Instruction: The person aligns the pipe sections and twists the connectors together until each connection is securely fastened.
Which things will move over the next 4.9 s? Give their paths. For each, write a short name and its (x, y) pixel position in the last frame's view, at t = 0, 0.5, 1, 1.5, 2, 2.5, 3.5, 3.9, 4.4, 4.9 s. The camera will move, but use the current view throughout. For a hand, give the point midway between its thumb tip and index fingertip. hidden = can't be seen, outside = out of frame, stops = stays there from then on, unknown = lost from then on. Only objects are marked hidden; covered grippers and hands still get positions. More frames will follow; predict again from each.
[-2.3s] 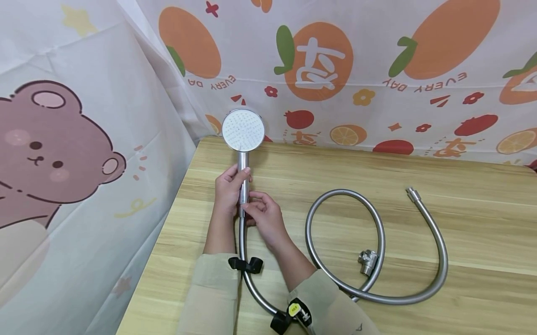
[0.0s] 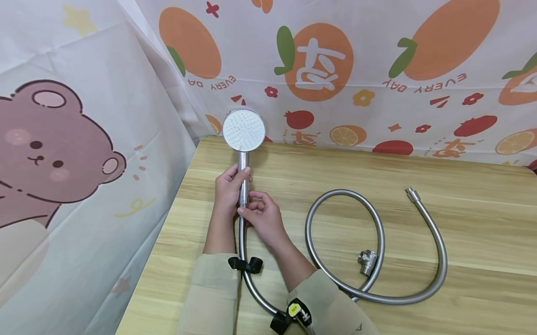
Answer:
chrome shower head with white face: (243, 148) (244, 148) (245, 149) (246, 148) (247, 155) (253, 161) (249, 171) (251, 172) (256, 175) (264, 180)
left hand: (234, 166) (233, 166) (234, 166) (235, 167) (236, 168) (239, 172) (235, 184) (237, 185) (245, 187) (277, 180)
right hand: (228, 202) (228, 201) (228, 201) (229, 201) (236, 202) (253, 198) (367, 183) (406, 185) (413, 191) (406, 195)

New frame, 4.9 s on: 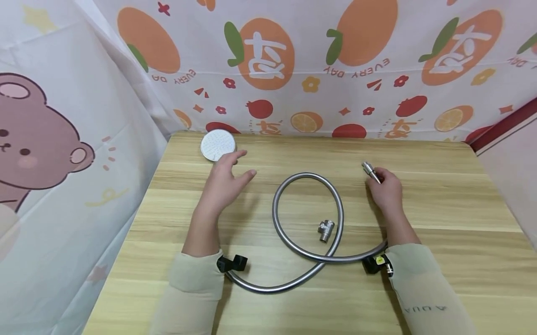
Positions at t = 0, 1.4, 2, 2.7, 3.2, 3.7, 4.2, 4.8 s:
flexible metal shower hose: (285, 241) (277, 225) (278, 226) (279, 228) (290, 244) stops
small metal T-shaped valve connector: (326, 230) (327, 229) (327, 226) (326, 224) (321, 213) (316, 195) (314, 188) (303, 180)
left hand: (236, 162) (314, 224) (314, 233) (310, 231) (312, 219) (310, 197) (303, 184) (295, 173)
right hand: (359, 173) (350, 173) (355, 168) (353, 165) (352, 165) (350, 163) (342, 163) (333, 163)

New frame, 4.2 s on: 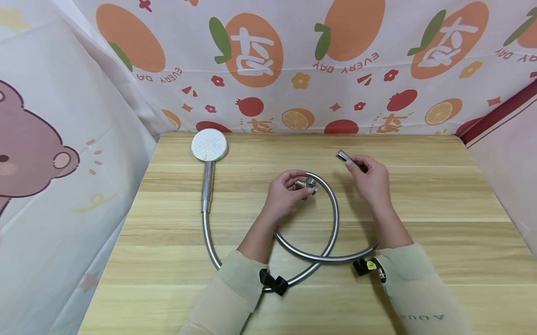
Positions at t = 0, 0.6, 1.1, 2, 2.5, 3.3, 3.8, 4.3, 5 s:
small metal T-shaped valve connector: (306, 185) (295, 178) (295, 166) (292, 168) (297, 167) (299, 172) (297, 170) (296, 172) (300, 168)
left hand: (296, 182) (287, 172) (288, 165) (281, 163) (283, 166) (287, 169) (286, 168) (288, 170) (285, 165)
right hand: (334, 160) (325, 160) (323, 163) (315, 165) (310, 170) (307, 175) stops

